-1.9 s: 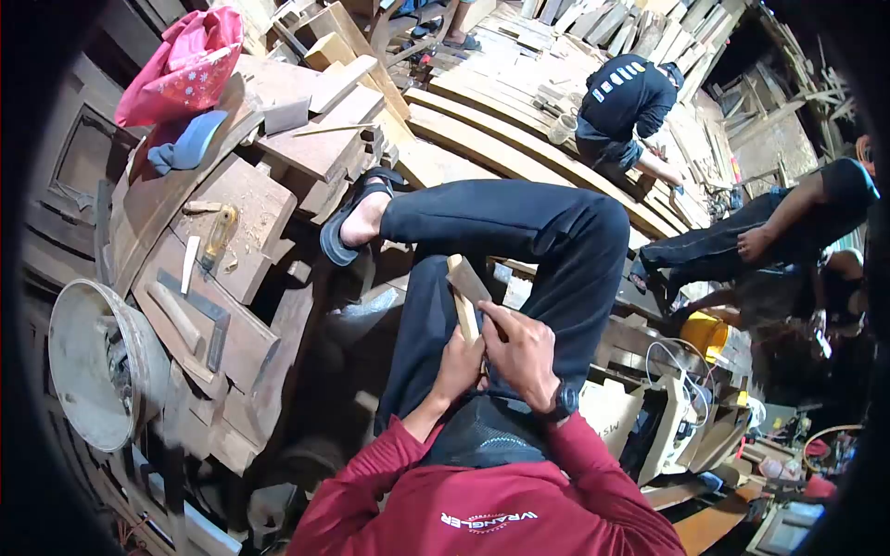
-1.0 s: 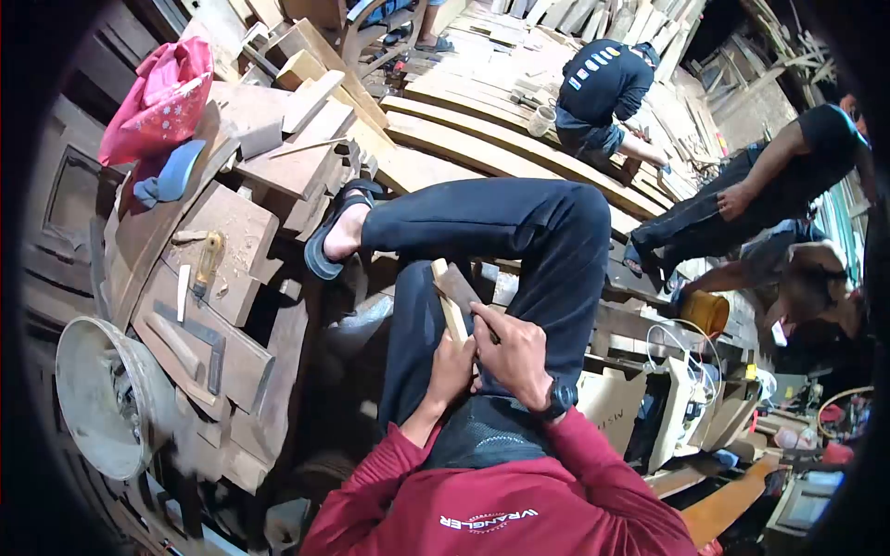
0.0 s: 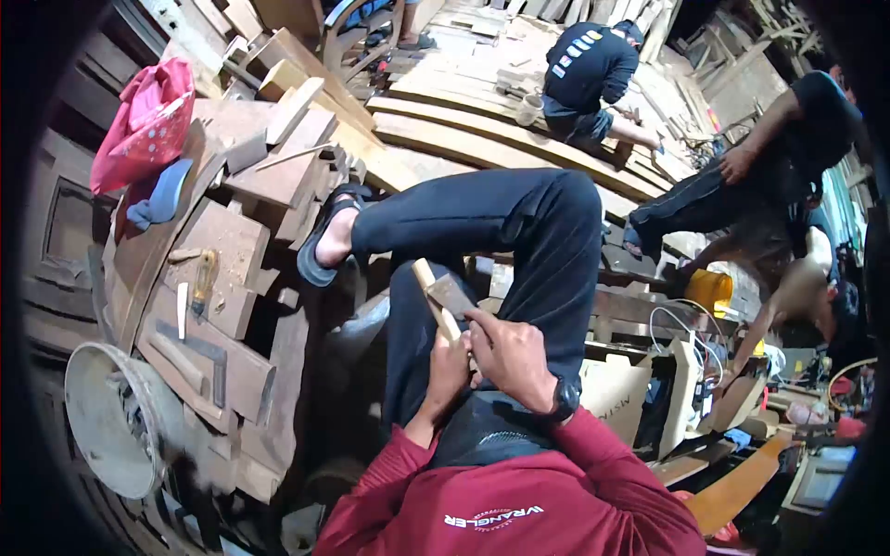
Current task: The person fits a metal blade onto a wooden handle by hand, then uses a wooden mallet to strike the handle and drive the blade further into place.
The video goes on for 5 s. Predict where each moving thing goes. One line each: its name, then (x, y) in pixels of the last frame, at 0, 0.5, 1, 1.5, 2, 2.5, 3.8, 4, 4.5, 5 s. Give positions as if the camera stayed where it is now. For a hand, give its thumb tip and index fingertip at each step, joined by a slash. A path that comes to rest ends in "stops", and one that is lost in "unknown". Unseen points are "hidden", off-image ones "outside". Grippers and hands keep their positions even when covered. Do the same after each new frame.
wide metal blade knife: (459, 304) (454, 296) (443, 284) (452, 301) (452, 296) (445, 290) (444, 299) (441, 293) (451, 297) (457, 298)
right hand: (476, 327)/(470, 312) (469, 322)/(465, 307) (463, 314)/(458, 300) (467, 326)/(462, 310) (468, 322)/(462, 305) (461, 321)/(457, 303) (462, 327)/(455, 310) (461, 319)/(457, 306) (465, 317)/(461, 303) (470, 321)/(466, 308)

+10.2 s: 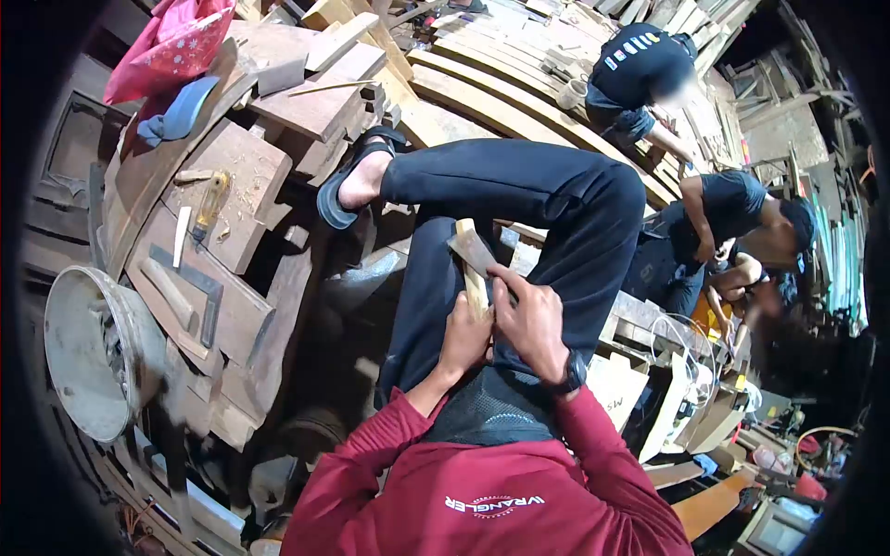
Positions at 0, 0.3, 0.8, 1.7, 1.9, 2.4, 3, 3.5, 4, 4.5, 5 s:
light wooden handle stick: (474, 281) (475, 278) (473, 279) (477, 274) (475, 271) (364, 237) (263, 181) (314, 185) (308, 176) (385, 269) (403, 290)
wide metal blade knife: (484, 261) (488, 258) (485, 275) (489, 256) (533, 242) (486, 229) (602, 170) (435, 178) (331, 189) (402, 285) (418, 304)
left hand: (494, 306)/(480, 308) (499, 304)/(485, 309) (498, 307)/(484, 310) (499, 308)/(486, 309) (501, 301)/(489, 304) (379, 266)/(391, 272) (262, 203)/(282, 197) (313, 211)/(319, 217) (315, 207)/(318, 219) (413, 294)/(430, 308) (433, 311)/(445, 317)
right hand: (500, 283)/(494, 268) (510, 284)/(503, 271) (502, 296)/(497, 281) (518, 280)/(507, 265) (560, 275)/(549, 257) (530, 266)/(510, 240) (631, 204)/(614, 181) (476, 214)/(455, 188) (356, 218)/(350, 198) (433, 320)/(426, 292) (449, 333)/(438, 307)

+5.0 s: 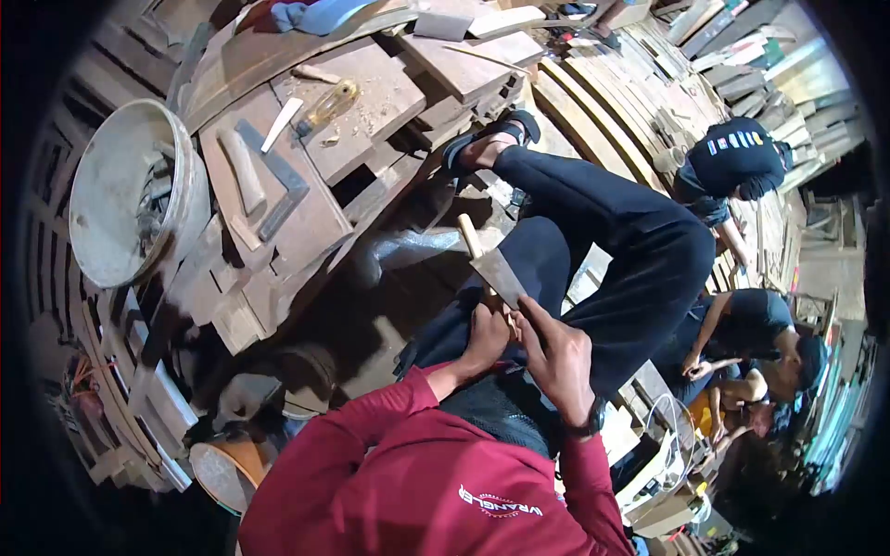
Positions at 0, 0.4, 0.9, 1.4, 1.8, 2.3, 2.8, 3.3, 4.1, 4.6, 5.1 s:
light wooden handle stick: (485, 270) (480, 268) (474, 259) (492, 270) (483, 263) (494, 264) (488, 263) (496, 261) (511, 278) (491, 266) (497, 261)
wide metal blade knife: (509, 286) (500, 274) (499, 275) (494, 261) (495, 268) (505, 262) (502, 276) (507, 268) (521, 256) (507, 279) (513, 274)
left hand: (506, 300)/(511, 309) (505, 303)/(506, 309) (505, 298)/(505, 300) (528, 317)/(517, 309) (526, 311)/(513, 301) (519, 301)/(517, 299) (514, 303)/(507, 291) (519, 302)/(511, 289) (534, 316)/(522, 307) (518, 309)/(508, 297) (527, 310)/(514, 297)
right hand: (526, 324)/(526, 297) (517, 317)/(517, 287) (522, 322)/(515, 288) (515, 316)/(505, 274) (523, 322)/(511, 279) (525, 314)/(518, 285) (518, 329)/(512, 292) (522, 327)/(517, 288) (525, 318)/(527, 282) (516, 335)/(518, 292) (527, 335)/(524, 293)

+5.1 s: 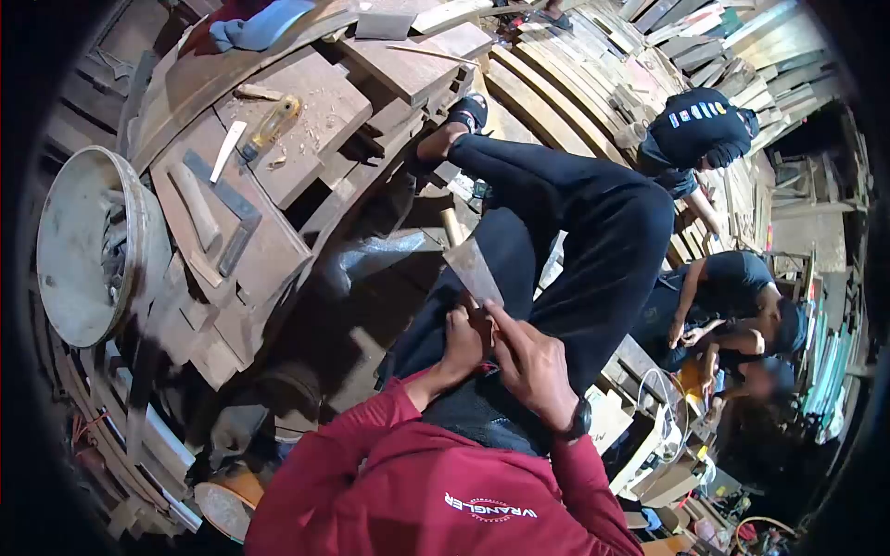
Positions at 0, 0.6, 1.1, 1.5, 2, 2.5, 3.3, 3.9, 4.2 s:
light wooden handle stick: (463, 265) (465, 267) (480, 279) (467, 266) (480, 276) (478, 275) (481, 269) stops
wide metal blade knife: (480, 281) (484, 280) (493, 267) (490, 281) (490, 260) (491, 279) (497, 269) stops
left hand: (499, 313)/(485, 300) (496, 309)/(488, 301) (509, 319)/(502, 317) stops
right hand: (502, 341)/(493, 300) (503, 341)/(495, 304) (508, 334)/(503, 295) (506, 338)/(501, 298) (500, 324)/(503, 280) (508, 338)/(502, 300) (516, 331)/(508, 291) stops

